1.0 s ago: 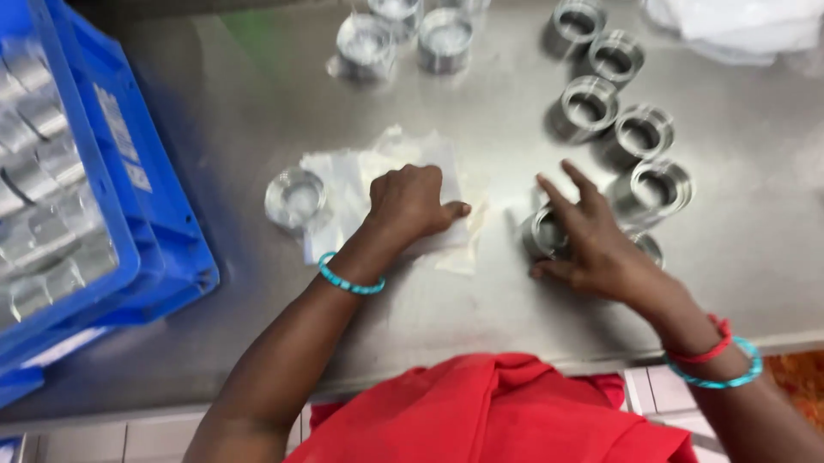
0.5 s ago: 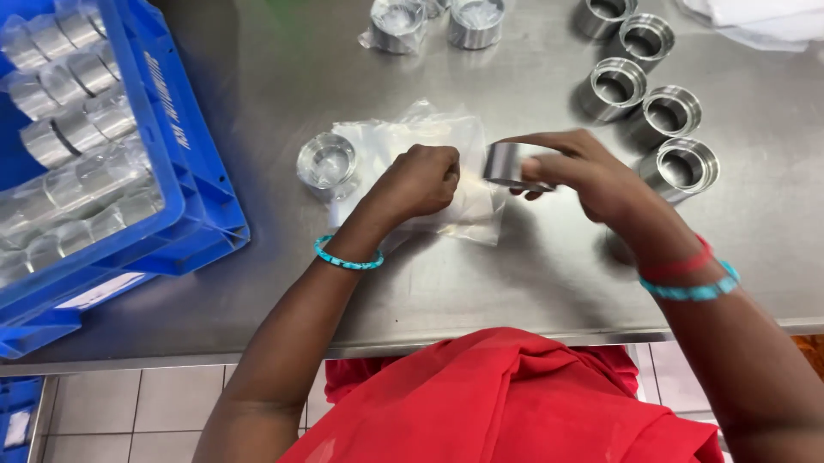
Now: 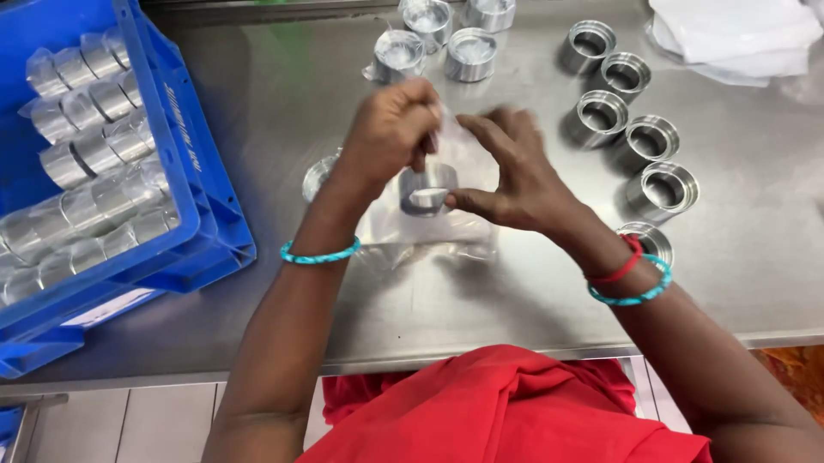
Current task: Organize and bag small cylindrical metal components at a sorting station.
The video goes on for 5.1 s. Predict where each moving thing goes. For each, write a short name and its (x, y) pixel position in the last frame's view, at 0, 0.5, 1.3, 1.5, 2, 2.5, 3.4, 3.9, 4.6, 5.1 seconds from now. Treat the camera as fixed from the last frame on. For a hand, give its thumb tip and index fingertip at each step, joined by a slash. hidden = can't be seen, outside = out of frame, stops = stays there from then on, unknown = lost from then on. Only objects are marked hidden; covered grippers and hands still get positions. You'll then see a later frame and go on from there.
steel ring: (427, 189) (473, 188) (418, 92) (419, 82) (421, 55) stops
steel ring: (597, 118) (597, 118) (582, 114) (576, 138) (541, 165) (433, 178) (453, 182) (531, 213) (559, 192) (400, 110)
small clear plastic bag: (431, 180) (476, 181) (418, 92) (419, 83) (421, 57) stops
small clear plastic bag: hidden hidden (423, 201) (423, 201) (434, 193) (423, 206) (442, 206) (523, 198) (555, 193) (399, 111)
left hand: (447, 123)/(446, 127) (478, 190)/(469, 166) (425, 100)/(433, 88) (447, 112)/(441, 73) (454, 189)/(451, 193) (415, 173)/(413, 179) (426, 171)/(420, 170) (499, 175)/(504, 155) (543, 217)/(538, 184) (391, 105)/(410, 65)
right hand: (449, 199)/(461, 122) (491, 176)/(482, 168) (564, 137)/(570, 91) (555, 162)/(576, 108) (522, 194)/(529, 149) (439, 197)/(459, 172) (450, 202)/(457, 173) (517, 202)/(517, 168) (553, 244)/(557, 204) (583, 116)/(615, 52)

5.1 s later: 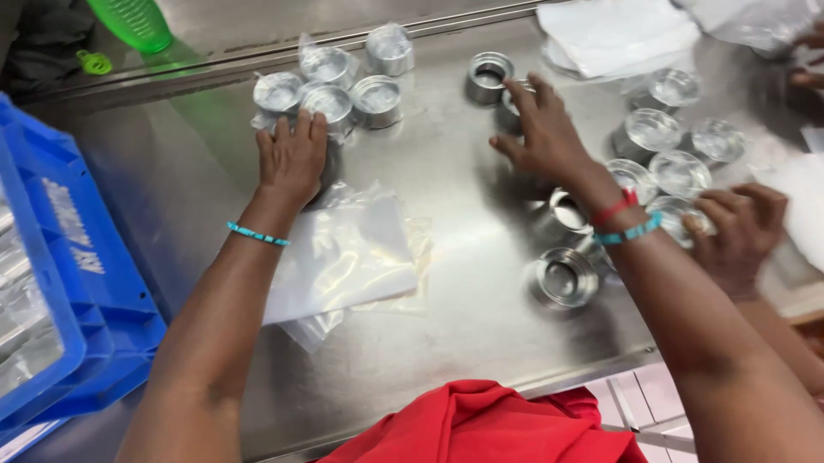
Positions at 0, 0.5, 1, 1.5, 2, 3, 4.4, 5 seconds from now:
steel ring: (315, 167) (283, 137) stops
small clear plastic bag: (315, 167) (283, 140) stops
steel ring: (489, 77) (487, 99) (430, 218) (466, 219) stops
steel ring: (518, 108) (523, 116) (483, 240) (515, 255) stops
steel ring: (553, 166) (553, 166) (553, 166) (542, 190) (546, 220) stops
steel ring: (568, 213) (568, 213) (568, 213) (564, 234) (577, 265) stops
bagged steel ring: hidden (733, 66) (733, 66) (733, 66) (733, 66) (733, 66) (603, 99) (491, 80)
bagged steel ring: (667, 93) (667, 93) (667, 93) (667, 93) (667, 93) (667, 93) (550, 110) (447, 84)
bagged steel ring: (712, 144) (712, 144) (712, 144) (712, 144) (712, 144) (712, 144) (572, 145) (457, 143)
bagged steel ring: (646, 135) (646, 135) (646, 135) (646, 135) (655, 119) (395, 40) (310, 63) (310, 63)
bagged steel ring: (677, 176) (677, 176) (677, 176) (677, 176) (685, 164) (426, 64) (356, 73) (356, 73)
bagged steel ring: (627, 183) (627, 183) (627, 183) (627, 183) (626, 174) (386, 87) (319, 103) (319, 103)
bagged steel ring: (676, 219) (676, 219) (676, 219) (676, 219) (674, 215) (434, 109) (367, 114) (367, 114)
bagged steel ring: (631, 244) (631, 244) (631, 244) (631, 244) (631, 244) hidden (446, 148) (408, 141)
left hand: (309, 160)/(320, 119) (395, 226)/(395, 159) (443, 173)/(429, 140) (552, 162)/(544, 129) (652, 211)/(681, 157) (416, 108)/(410, 78) (461, 156)/(476, 126) (428, 162)/(406, 121)
right hand: (494, 145)/(509, 82) (468, 129)/(476, 85) (473, 249)/(473, 182) (504, 287)/(506, 220) (643, 256)/(665, 173) (418, 121)/(410, 70) (555, 163)/(559, 124) (464, 156)/(451, 109)

